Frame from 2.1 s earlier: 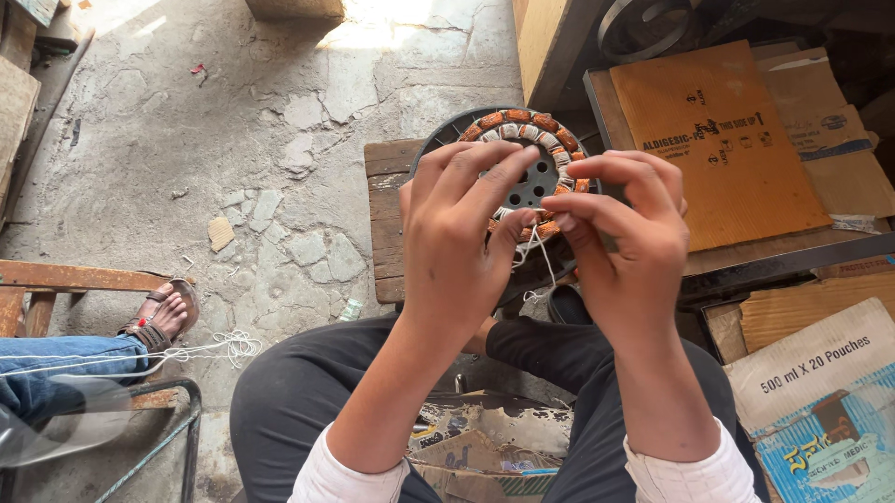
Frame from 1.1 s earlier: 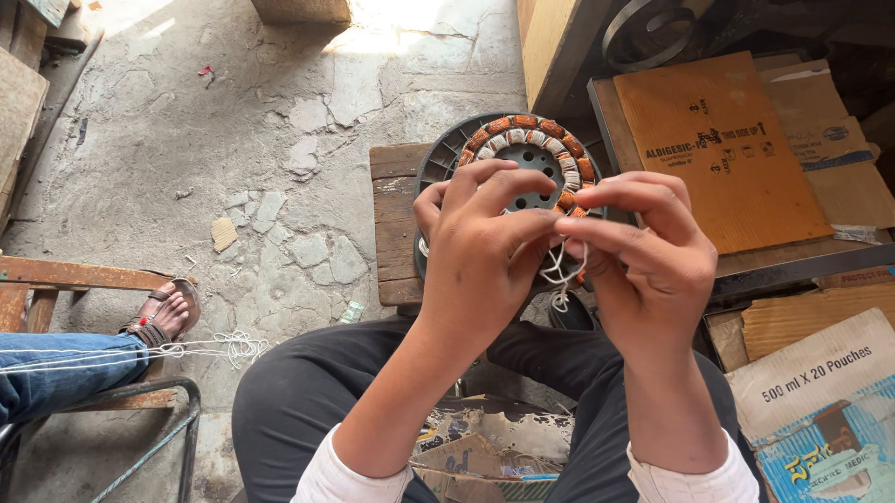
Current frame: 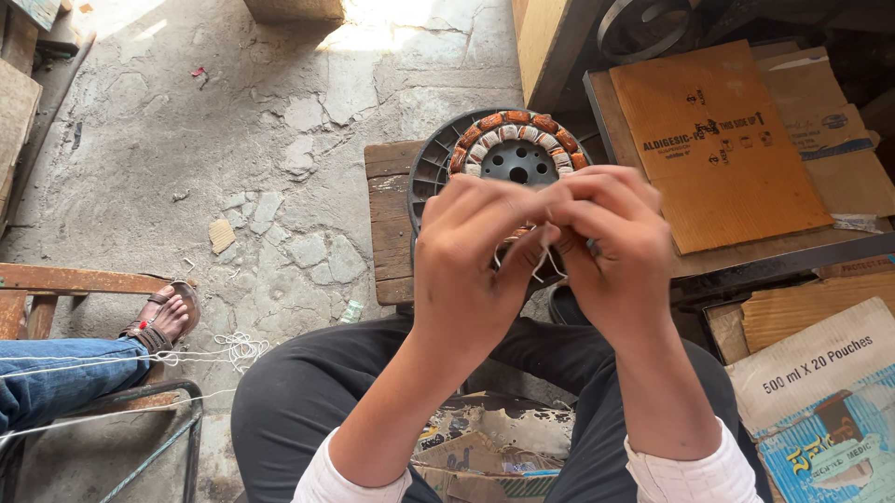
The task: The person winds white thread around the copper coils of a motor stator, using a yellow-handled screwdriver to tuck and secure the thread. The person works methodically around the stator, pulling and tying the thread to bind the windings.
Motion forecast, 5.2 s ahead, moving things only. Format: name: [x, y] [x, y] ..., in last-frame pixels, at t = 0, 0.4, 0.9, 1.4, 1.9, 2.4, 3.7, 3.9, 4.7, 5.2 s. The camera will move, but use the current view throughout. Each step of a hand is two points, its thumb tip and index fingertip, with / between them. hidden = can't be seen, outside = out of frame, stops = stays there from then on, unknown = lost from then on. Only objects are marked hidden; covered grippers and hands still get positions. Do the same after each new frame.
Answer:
white binding thread: [541, 251] [553, 252] [559, 267] [534, 252] [512, 302] [523, 256] [532, 243] [535, 249] hidden hidden
left hand: [554, 228]/[563, 192] [551, 232]/[565, 215] [538, 239]/[560, 209] [537, 217]/[551, 178] [526, 214]/[538, 191] [516, 197]/[516, 179] [529, 206]/[528, 191] [530, 202]/[525, 190] [548, 208]/[534, 198] [555, 207]/[551, 196]
right hand: [557, 231]/[548, 216] [567, 218]/[568, 197] [551, 220]/[549, 202] [551, 221]/[557, 209] [586, 244]/[573, 234] [537, 221]/[541, 212] [544, 227]/[551, 219] [545, 216]/[552, 216] [561, 209]/[559, 206] [573, 191]/[569, 202]

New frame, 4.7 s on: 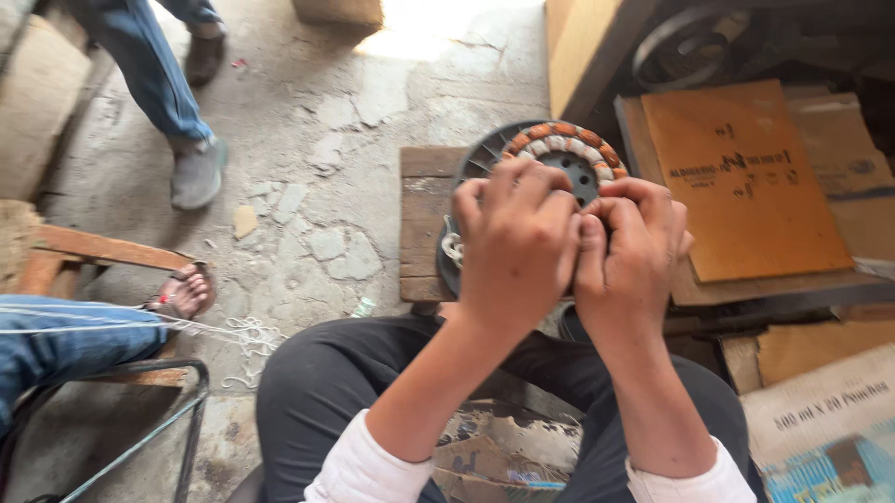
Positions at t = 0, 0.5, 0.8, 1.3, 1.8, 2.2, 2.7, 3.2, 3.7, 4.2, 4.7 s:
white binding thread: hidden hidden hidden hidden [607, 214] [577, 246] [575, 261] [608, 243] [611, 263] [628, 290] [579, 300]
left hand: [580, 221]/[568, 211] [588, 221]/[584, 211] [586, 219]/[580, 217] [587, 213]/[588, 195] [596, 222]/[598, 207] [579, 214]/[577, 214] [587, 223]/[590, 221] [577, 227]/[594, 217] [601, 245]/[622, 234] [600, 251]/[618, 247] [593, 283]/[624, 269]
right hand: [591, 224]/[589, 221] [603, 208]/[598, 218] [607, 214]/[600, 222] [591, 227]/[590, 223] [611, 204]/[620, 212] [617, 201]/[648, 199] [588, 217]/[591, 223] [653, 221]/[646, 244] [581, 255]/[572, 238] [646, 249]/[657, 244] [558, 277]/[554, 240]

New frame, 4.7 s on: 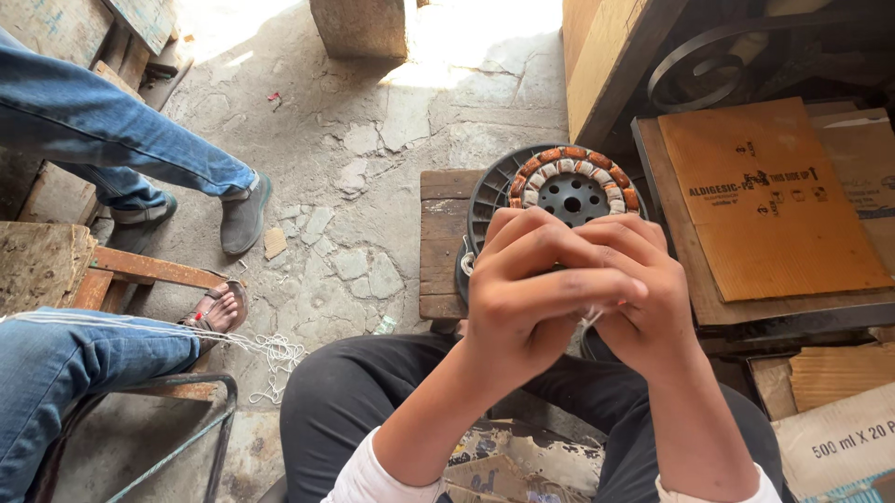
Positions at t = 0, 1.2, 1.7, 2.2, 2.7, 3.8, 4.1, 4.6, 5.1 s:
white binding thread: [590, 316] [460, 347] [510, 318] [584, 285] [563, 350] [589, 317] [590, 296] [588, 294] [591, 280]
left hand: [602, 298]/[630, 284] [468, 281]/[476, 285] [522, 325]/[510, 322] [542, 418]/[542, 398] [543, 438]/[537, 406] stops
right hand: [571, 294]/[566, 257] [449, 387]/[447, 372] [514, 354]/[521, 341] [622, 271]/[624, 262] [590, 239]/[603, 248] [591, 248]/[604, 239] [603, 232]/[612, 233] [602, 244]/[611, 246] [639, 261]/[635, 273]

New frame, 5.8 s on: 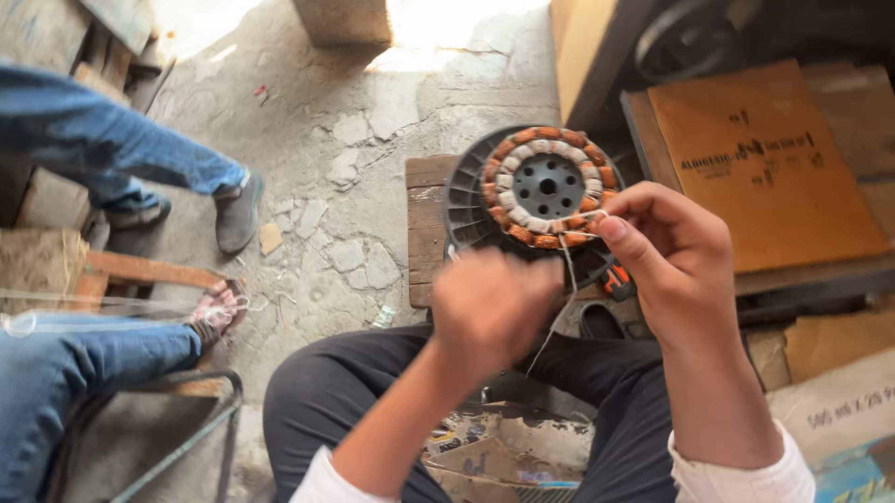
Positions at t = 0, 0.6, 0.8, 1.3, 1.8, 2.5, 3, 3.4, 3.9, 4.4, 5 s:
white binding thread: [571, 265] [575, 253] [569, 231] [560, 233] [563, 232] [563, 270] [558, 262] [576, 263] [562, 255] [565, 257] [568, 246]
left hand: [557, 284]/[550, 286] [561, 237]/[564, 222] [557, 229]/[559, 218] [553, 224]/[551, 208] [554, 242]/[553, 222] [560, 232]/[562, 217] [557, 219]/[553, 209] [567, 239]/[565, 220] [567, 227]/[563, 203] [564, 232]/[561, 218] [578, 230]/[557, 202]
right hand: [601, 222]/[602, 219] [586, 245]/[595, 234] [588, 223]/[583, 206] [562, 228]/[571, 217] [567, 223]/[570, 198] [566, 230]/[567, 221] [569, 232]/[568, 221] [568, 237]/[572, 218] [564, 234]/[567, 221] [570, 232]/[572, 206] [570, 213]/[576, 205]

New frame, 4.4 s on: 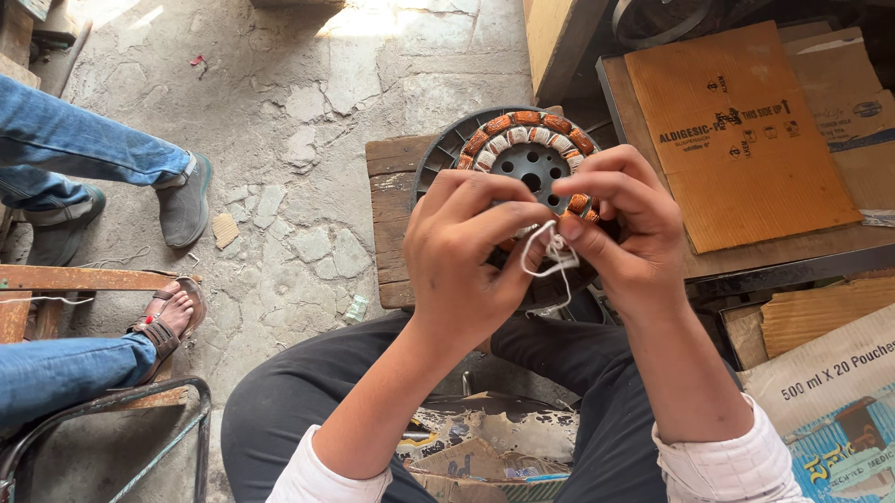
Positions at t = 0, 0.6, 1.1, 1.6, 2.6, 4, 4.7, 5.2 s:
white binding thread: [551, 254] [553, 245] [556, 232] [538, 231] [523, 268] [528, 231] [459, 253] [459, 253]
left hand: [549, 230]/[546, 215] [566, 230]/[542, 197] [529, 195]/[515, 189] [511, 197]/[493, 199] [423, 390]/[500, 323] [529, 251]/[511, 237] [578, 403]/[525, 382] unknown
right hand: [554, 225]/[555, 197] [553, 202]/[559, 193] [550, 196]/[553, 181] [542, 202]/[553, 188] [551, 223]/[560, 190] outside [610, 348]/[637, 327] [388, 339]/[391, 328]

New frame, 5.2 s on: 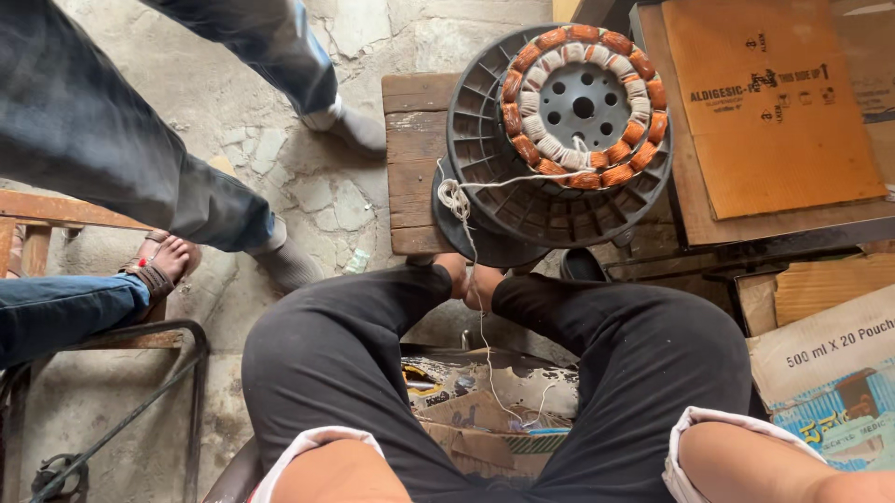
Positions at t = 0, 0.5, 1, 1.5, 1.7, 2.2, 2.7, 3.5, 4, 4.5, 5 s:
white binding thread: [482, 189] [482, 189] [482, 189] [482, 189] [505, 181] [582, 180] [569, 186] [570, 189] [567, 182] [569, 180] [597, 232]
right hand: [394, 288]/[397, 278] [445, 280]/[453, 274] [641, 181]/[656, 172] [573, 175]/[600, 159] [591, 160]/[602, 164] [713, 167]/[674, 194] [688, 153]/[662, 181] [656, 173]/[643, 195] [645, 161]/[637, 183] [659, 150]/[638, 183] [579, 263]/[597, 255]

